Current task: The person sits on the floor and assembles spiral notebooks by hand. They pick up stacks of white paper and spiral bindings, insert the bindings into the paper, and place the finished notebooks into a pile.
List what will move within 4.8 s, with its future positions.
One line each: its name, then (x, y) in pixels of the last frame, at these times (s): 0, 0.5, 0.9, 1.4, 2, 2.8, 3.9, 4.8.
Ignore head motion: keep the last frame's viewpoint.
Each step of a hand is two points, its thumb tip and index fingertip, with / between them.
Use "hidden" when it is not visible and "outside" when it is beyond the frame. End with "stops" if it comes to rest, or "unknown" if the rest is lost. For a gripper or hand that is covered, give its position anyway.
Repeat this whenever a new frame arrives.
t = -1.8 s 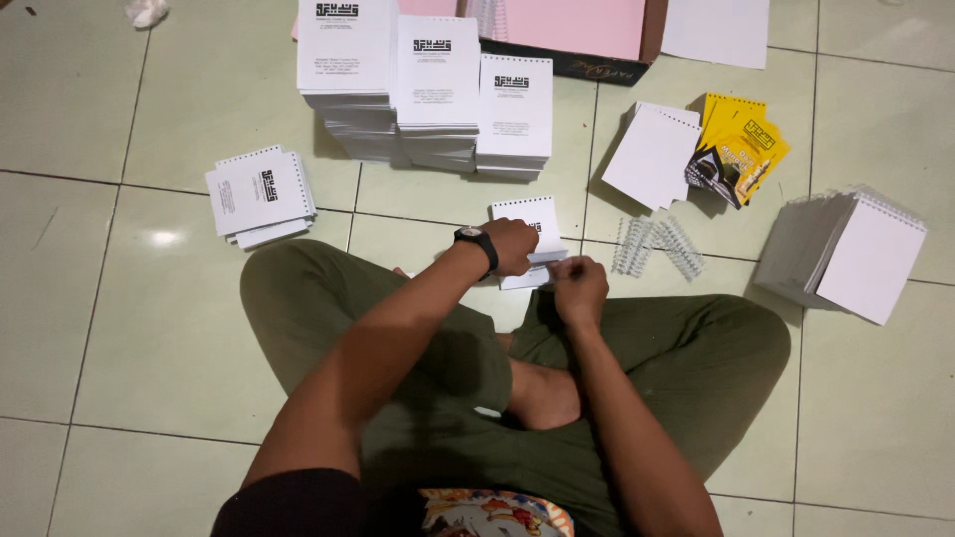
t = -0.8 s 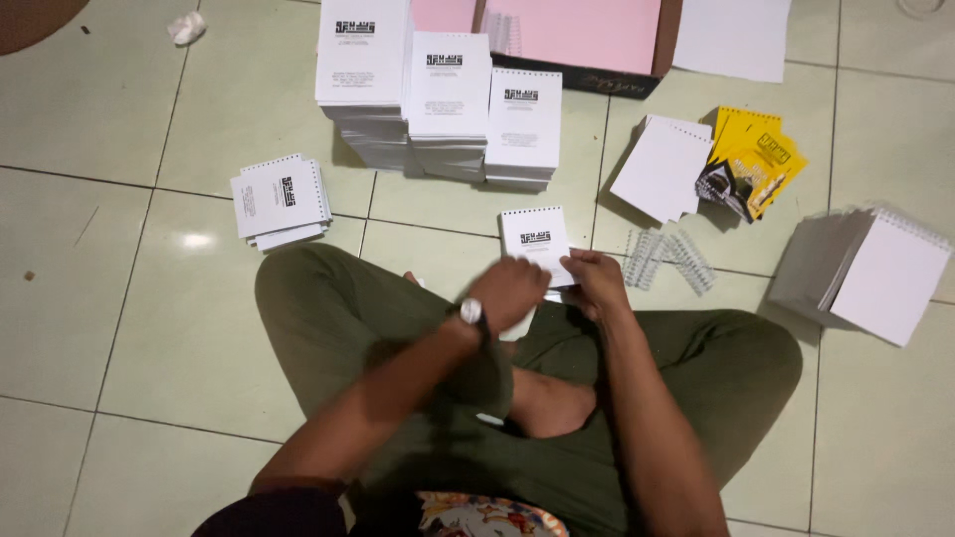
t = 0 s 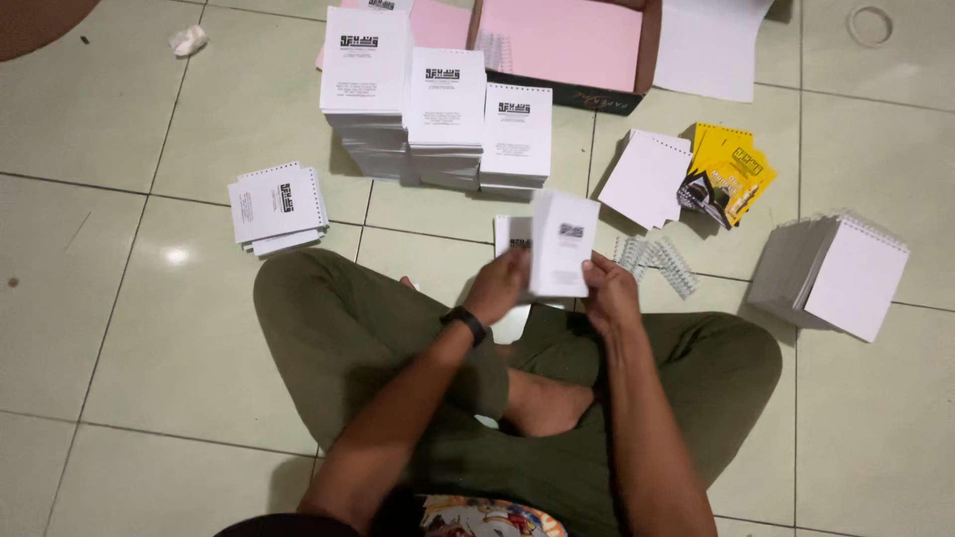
white punched page set with black logo: (564, 245) (532, 242) (537, 254) (539, 253) (531, 256) (510, 265) (234, 170) (268, 201)
left hand: (529, 253)/(532, 267) (511, 244)/(506, 224) (512, 250)/(510, 234) (514, 253)/(512, 240) (508, 254)/(500, 236) (490, 266)/(484, 249) (230, 183)/(220, 176) (261, 214)/(235, 214)
right hand: (583, 261)/(584, 249) (546, 258)/(553, 239) (555, 264)/(556, 250) (553, 267)/(553, 259) (551, 273)/(556, 244) (517, 298)/(542, 246) (526, 262)/(544, 243) (547, 260)/(564, 248)

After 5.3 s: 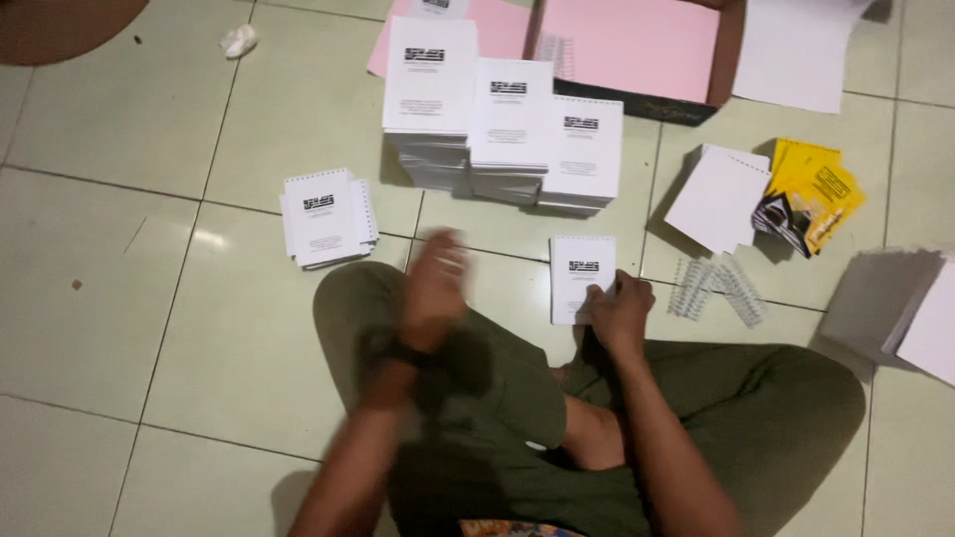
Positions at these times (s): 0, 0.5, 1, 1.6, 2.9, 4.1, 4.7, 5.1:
white punched page set with black logo: (582, 279) (594, 284) (615, 271) (604, 273) (305, 198) (324, 221) (331, 211) (331, 211)
left hand: (460, 255)/(436, 234) (563, 292)/(544, 273) (588, 273)/(584, 257) (584, 273)/(571, 252) (274, 199)/(259, 190) (290, 212)/(292, 228) (278, 206)/(260, 210) (590, 216)/(614, 176)
right hand: (593, 289)/(617, 277) (607, 294)/(617, 282) (623, 284)/(638, 252) (617, 290)/(618, 280) (335, 207)/(343, 206) (342, 204)/(367, 208) (386, 230)/(417, 221) (630, 233)/(631, 214)

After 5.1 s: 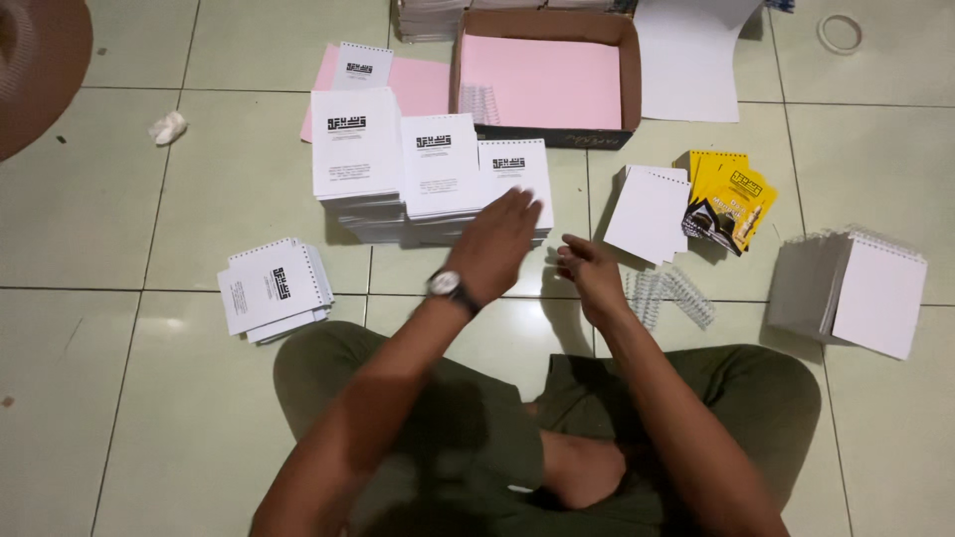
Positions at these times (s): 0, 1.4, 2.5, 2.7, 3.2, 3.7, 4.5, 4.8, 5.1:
thick stack of white punched pages: hidden hidden hidden hidden (544, 200) (518, 181) (574, 248) (546, 288) (540, 279)
left hand: (523, 246)/(537, 206) (542, 225)/(537, 223) (539, 234)/(550, 216) (542, 236)/(553, 212) (541, 229)/(557, 209) (529, 239)/(545, 220) (512, 255)/(511, 230) (542, 301)/(516, 271) (532, 300)/(501, 257)
right hand: (565, 256)/(564, 237) (546, 247)/(551, 234) (547, 234)/(546, 230) (549, 234)/(544, 231) (581, 219)/(574, 208) (559, 174)/(532, 197) (593, 275)/(593, 247) (560, 316)/(569, 276) (555, 311)/(556, 298)

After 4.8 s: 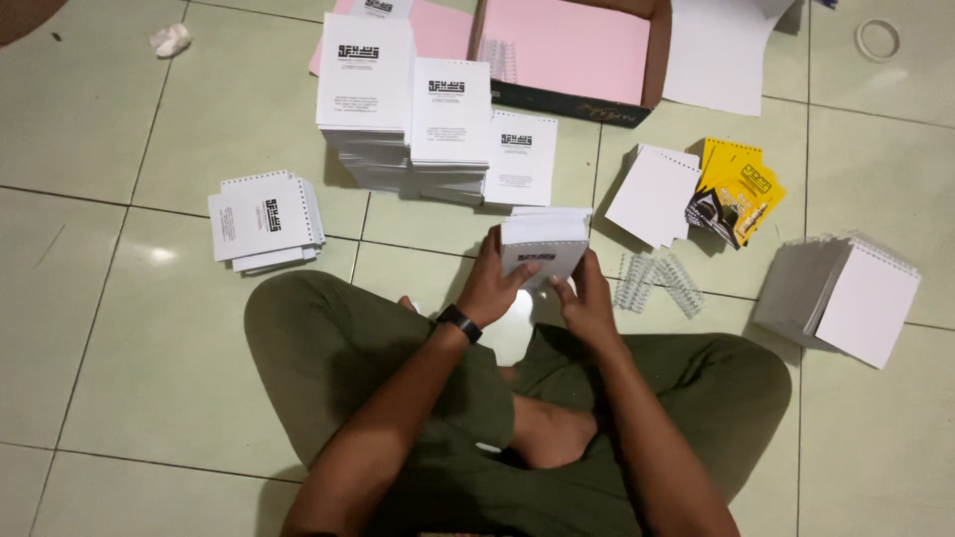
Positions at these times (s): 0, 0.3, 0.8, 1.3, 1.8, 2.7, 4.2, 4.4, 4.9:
thick stack of white punched pages: (543, 251) (538, 243) (539, 253) (538, 248) (536, 255) (522, 263) stops
left hand: (538, 262)/(516, 229) (527, 261)/(502, 214) (534, 280)/(513, 222) (524, 265)/(497, 206) (526, 266)/(510, 234) (517, 303)/(538, 247) (530, 277)/(518, 254) stops
right hand: (553, 281)/(568, 242) (548, 278)/(551, 265) (529, 277)/(555, 234) (540, 273)/(533, 266) (532, 280)/(546, 264) (530, 269)/(555, 290) (579, 259)/(545, 277) stops

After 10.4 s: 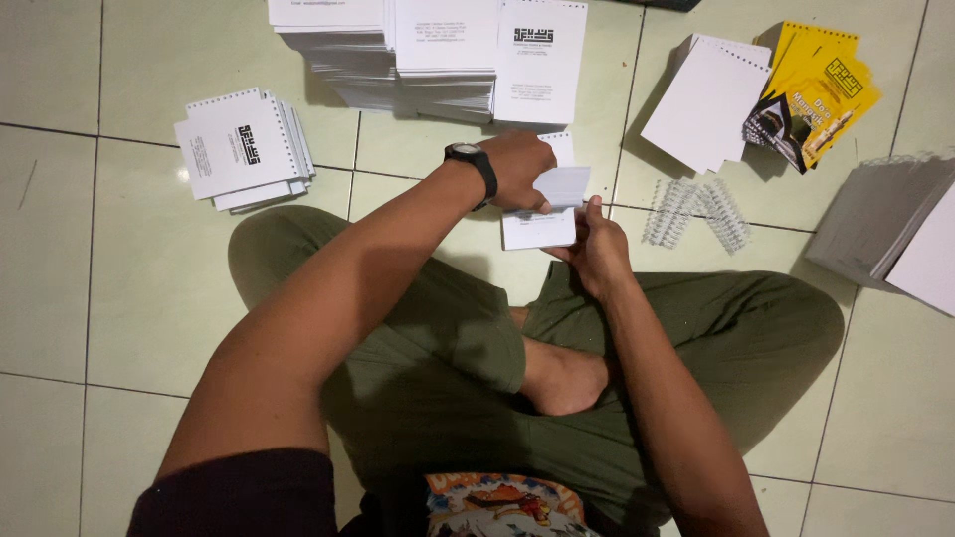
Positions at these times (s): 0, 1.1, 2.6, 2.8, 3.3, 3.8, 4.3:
thick stack of white punched pages: (542, 198) (541, 199) (528, 197) (517, 200) (504, 200) stops
white punched page set with black logo: hidden hidden (565, 195) (612, 195) (611, 191) (525, 205) (525, 208)
left hand: (548, 213)/(530, 185) (551, 211)/(531, 187) (543, 223)/(545, 202) (526, 240)/(526, 212) (593, 237)/(529, 152) (496, 215)/(480, 189) (493, 223)/(482, 210)
right hand: (598, 195)/(564, 214) (600, 195)/(565, 214) (592, 218)/(592, 208) (630, 213)/(644, 203) (628, 220)/(644, 193) (543, 220)/(546, 202) (536, 232)/(541, 209)

